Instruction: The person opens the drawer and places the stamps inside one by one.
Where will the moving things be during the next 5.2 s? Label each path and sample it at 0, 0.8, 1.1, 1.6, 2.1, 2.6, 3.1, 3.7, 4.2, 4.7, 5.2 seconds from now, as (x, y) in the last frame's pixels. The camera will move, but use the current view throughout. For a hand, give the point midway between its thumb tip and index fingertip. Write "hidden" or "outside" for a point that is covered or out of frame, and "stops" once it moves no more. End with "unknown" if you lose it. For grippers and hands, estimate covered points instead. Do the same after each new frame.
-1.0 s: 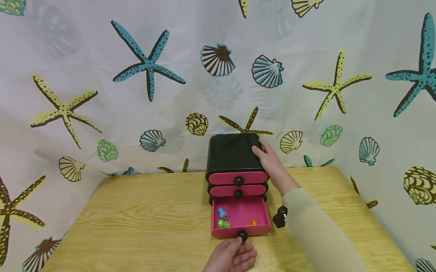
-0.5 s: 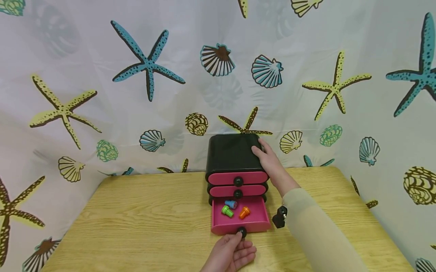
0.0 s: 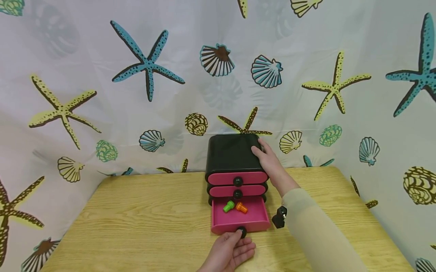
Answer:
pink drawer with black knob: (240, 216) (240, 216) (239, 215) (239, 215) (239, 214) (237, 215) (238, 215) (237, 210) (238, 205) (237, 202) (237, 201)
left hand: (229, 222) (228, 221) (227, 220) (227, 219) (227, 220) (226, 218) (227, 218) (226, 209) (226, 201) (226, 196) (227, 196)

